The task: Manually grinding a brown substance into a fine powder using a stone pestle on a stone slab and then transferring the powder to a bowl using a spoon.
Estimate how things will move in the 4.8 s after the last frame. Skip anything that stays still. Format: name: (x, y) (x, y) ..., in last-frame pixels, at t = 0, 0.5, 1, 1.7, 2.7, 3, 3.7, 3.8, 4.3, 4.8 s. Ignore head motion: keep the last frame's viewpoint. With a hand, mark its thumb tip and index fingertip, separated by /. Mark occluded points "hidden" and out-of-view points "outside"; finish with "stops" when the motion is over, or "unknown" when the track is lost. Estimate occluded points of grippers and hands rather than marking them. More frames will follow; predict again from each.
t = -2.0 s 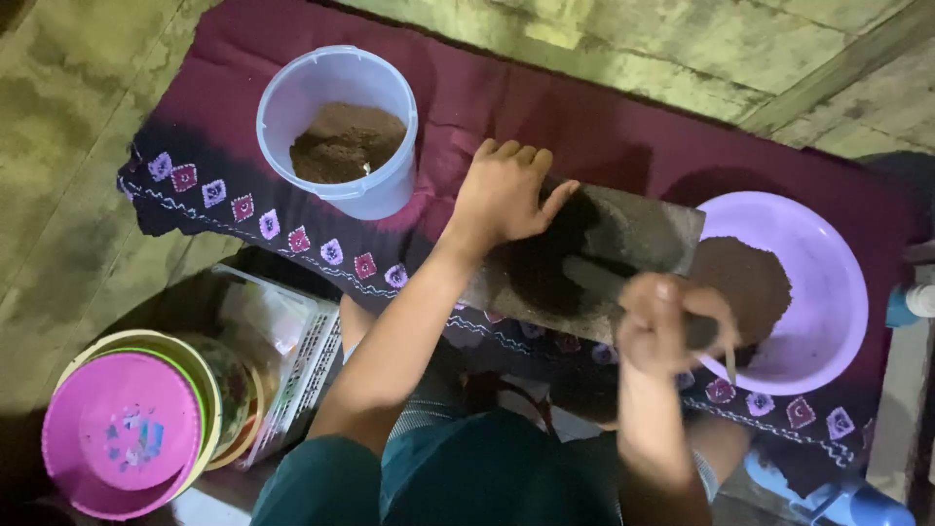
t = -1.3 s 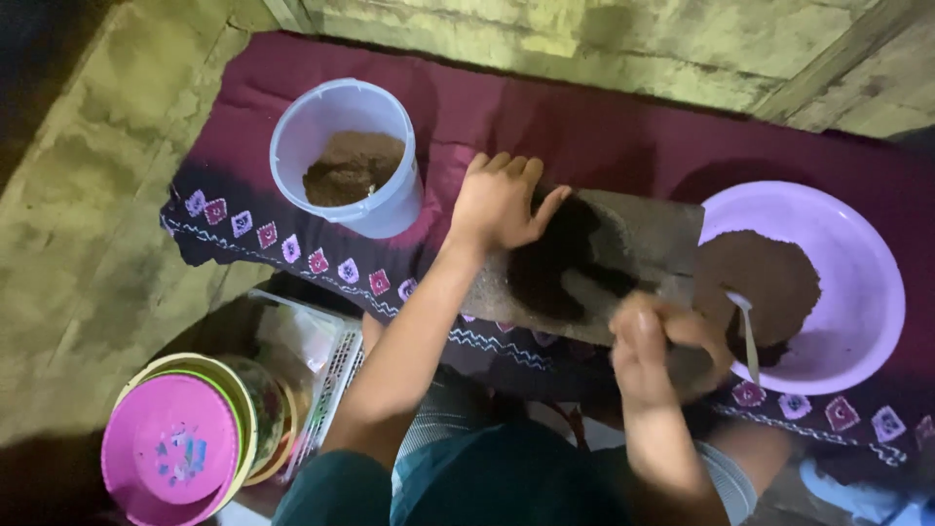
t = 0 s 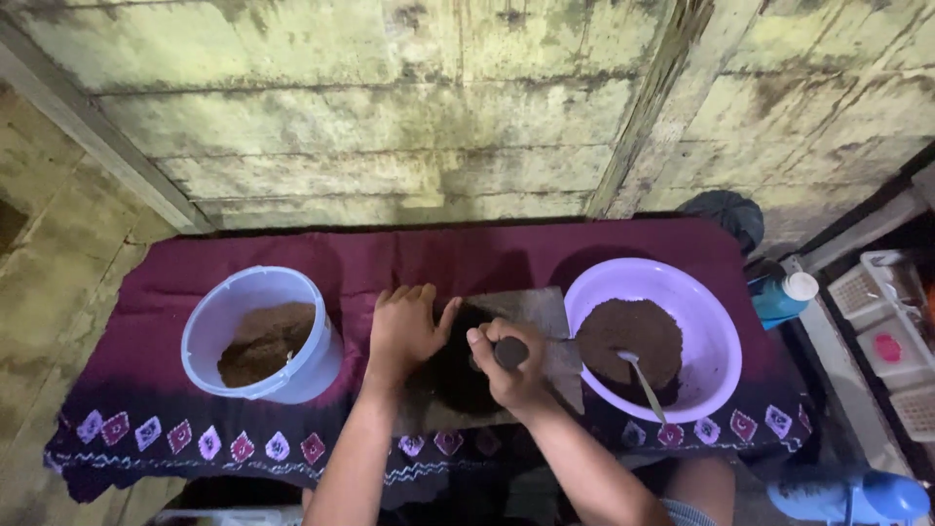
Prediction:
dark cylindrical pestle: (497, 355) (490, 341) (499, 341) (521, 358) (505, 373) (494, 354) (509, 354) (522, 360) (550, 362) (533, 366)
right hand: (470, 325)/(501, 365) (467, 313)/(484, 347) (478, 312)/(501, 343) (498, 329)/(519, 354) (479, 348)/(516, 393) (468, 325)/(494, 354) (484, 328)/(515, 364) (497, 333)/(532, 374) (518, 331)/(556, 370) (502, 339)/(541, 379)

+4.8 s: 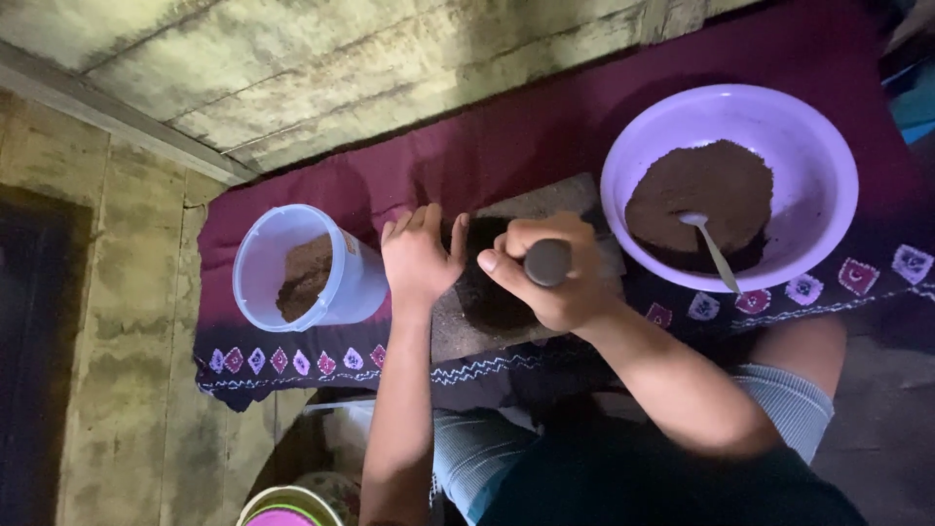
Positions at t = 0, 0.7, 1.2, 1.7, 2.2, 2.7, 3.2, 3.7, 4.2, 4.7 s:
dark cylindrical pestle: (523, 269) (498, 261) (515, 261) (519, 259) (514, 264) (496, 273) (500, 259) (495, 246) (487, 228) (490, 169)
left hand: (466, 219)/(442, 232) (463, 213)/(439, 227) (463, 213)/(439, 226) (464, 213)/(440, 224) (461, 209)/(440, 216) (455, 203)/(439, 215) (455, 198)/(443, 210) (456, 197)/(441, 209) (456, 196)/(444, 204) (473, 202)/(452, 193)
right hand: (480, 245)/(535, 282) (456, 242)/(500, 270) (472, 238)/(515, 268) (479, 232)/(519, 264) (477, 242)/(513, 275) (467, 255)/(500, 275) (483, 227)/(517, 246) (477, 205)/(513, 230) (444, 196)/(461, 204) (455, 165)/(500, 161)

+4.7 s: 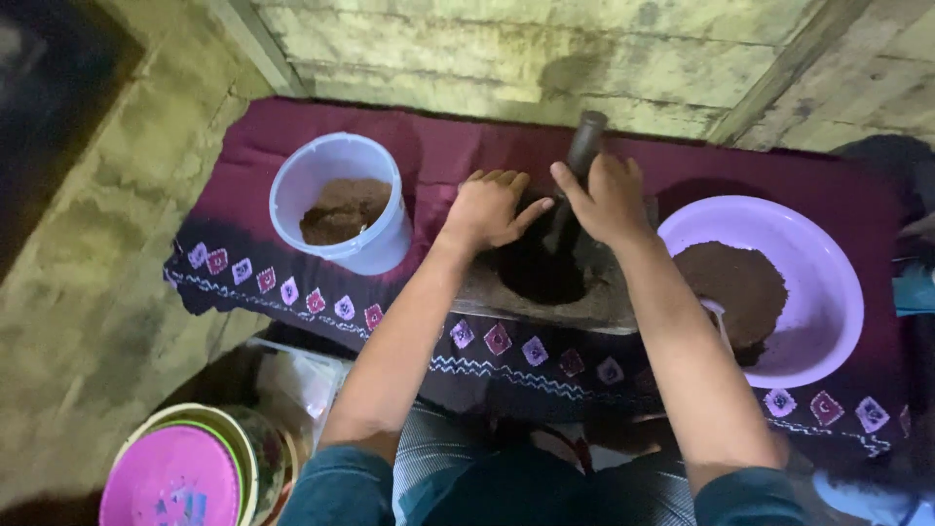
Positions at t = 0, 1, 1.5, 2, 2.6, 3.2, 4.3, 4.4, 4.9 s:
dark cylindrical pestle: (573, 180) (573, 180) (559, 189) (555, 184) (571, 111) (555, 146) (560, 152) (560, 149) (560, 158)
metal spoon: (722, 327) (722, 327) (722, 327) (722, 327) (722, 327) (722, 327) (722, 327) (722, 327) (755, 293)
left hand: (548, 205)/(524, 189) (586, 222)/(544, 199) (573, 213)/(541, 200) (567, 200)/(553, 197) (608, 102)/(575, 130) (578, 136)/(575, 140) (576, 145)/(568, 148) stops
right hand: (551, 165)/(583, 181) (604, 166)/(602, 177) (608, 173)/(605, 183) (611, 174)/(606, 184) (600, 171)/(610, 197) (595, 166)/(603, 176) (705, 203)/(690, 200) (753, 289)/(714, 262) (751, 310)/(736, 294)

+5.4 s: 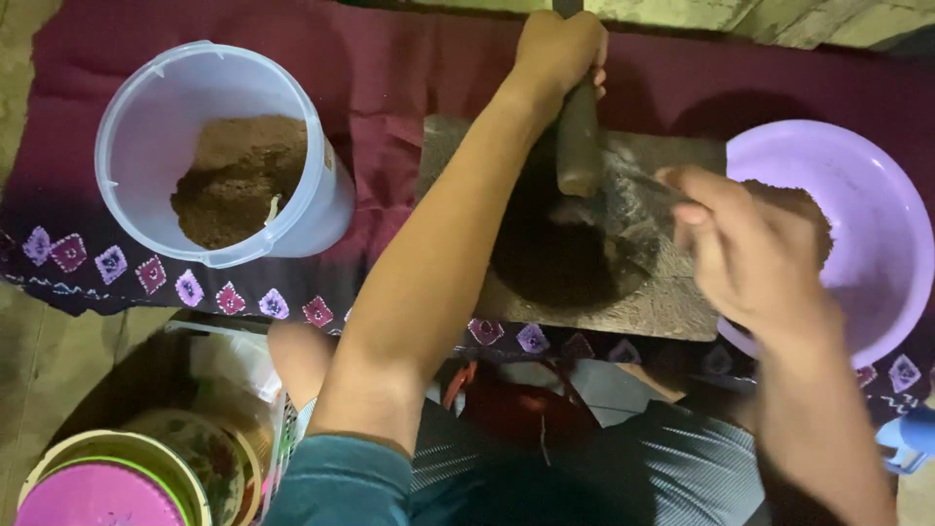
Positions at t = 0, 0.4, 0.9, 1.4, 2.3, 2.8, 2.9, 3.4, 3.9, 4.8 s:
dark cylindrical pestle: (576, 76) (577, 76) (586, 82) (591, 90) (584, 89) stops
metal spoon: (657, 187) (621, 186) (622, 186) (622, 189) (611, 193) (597, 211) (616, 198) (618, 188) (611, 187) (599, 200)
left hand: (589, 56)/(588, 59) (591, 56)/(592, 55) (605, 52)/(605, 57) (614, 61)/(607, 73) (568, 84)/(564, 97) (532, 124)/(530, 137) (527, 128)/(525, 141) (579, 70)/(579, 85) (592, 36)/(594, 56) (594, 25)/(599, 46)
right hand: (701, 206)/(676, 188) (677, 183)/(647, 196) (678, 207)/(637, 198) (677, 208)/(637, 198) (677, 210)/(638, 207) (669, 206)/(625, 217) (688, 203)/(636, 210) (678, 200)/(636, 204) (678, 202)/(625, 196) (651, 223)/(629, 206)

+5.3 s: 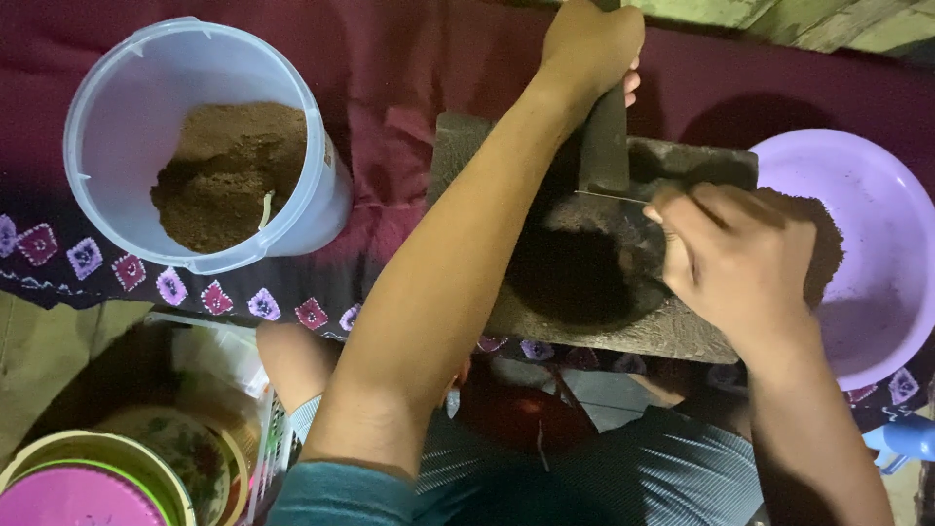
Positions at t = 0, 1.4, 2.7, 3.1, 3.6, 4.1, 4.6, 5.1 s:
dark cylindrical pestle: (605, 79) (597, 76) (357, 240) (375, 233) (380, 215) (351, 225) (389, 218) (389, 218)
metal spoon: (640, 202) (636, 202) (592, 204) (595, 205) (594, 205) (594, 209) (602, 208) (629, 223)
left hand: (625, 41)/(628, 44) (615, 36)/(598, 30) (383, 162)/(374, 192) (400, 178)/(376, 183) (404, 176)/(379, 180) (351, 178)/(362, 161) (380, 149)/(427, 106) (653, 61)/(621, 61)
right hand: (690, 226)/(660, 210) (684, 204)/(651, 205) (630, 206)/(620, 217) (627, 203)/(614, 213) (622, 205)/(617, 215) (649, 213)/(634, 225) (647, 211)/(628, 211) (693, 213)/(646, 216)

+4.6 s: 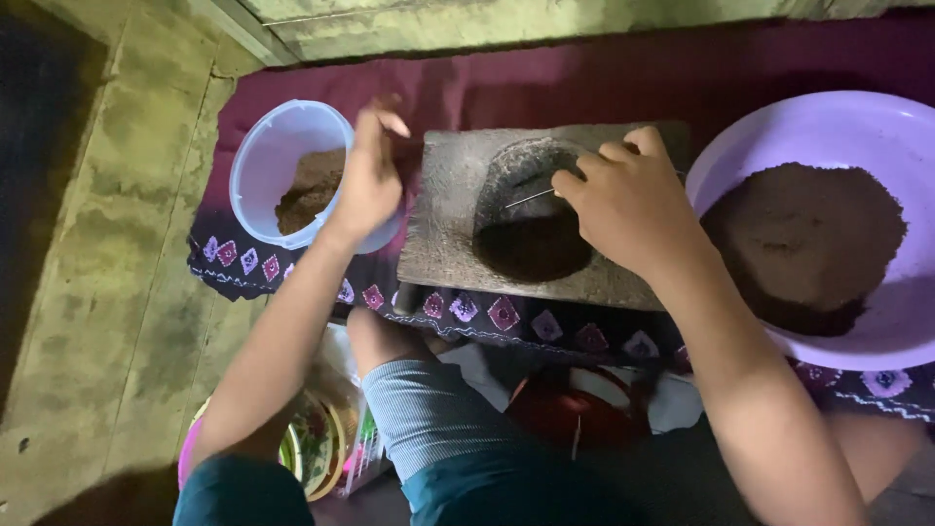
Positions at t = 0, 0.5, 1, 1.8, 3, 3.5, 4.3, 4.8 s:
metal spoon: (551, 191) (543, 194) (572, 205) (575, 207) (615, 286) (763, 408) (615, 271) (613, 268)
left hand: (386, 166)/(403, 131) (579, 71)/(564, 76) (611, 160)/(603, 159) (593, 195)/(630, 124) (592, 180)/(586, 170) (594, 180)/(594, 187) (615, 182)/(551, 167) (616, 180)/(554, 170)
right hand: (592, 191)/(574, 192) (593, 180)/(554, 187) (558, 189)/(585, 185) (583, 214)/(589, 217) (660, 316)/(608, 289) (733, 347)/(752, 355) (608, 259)/(621, 261) (611, 261)/(623, 260)

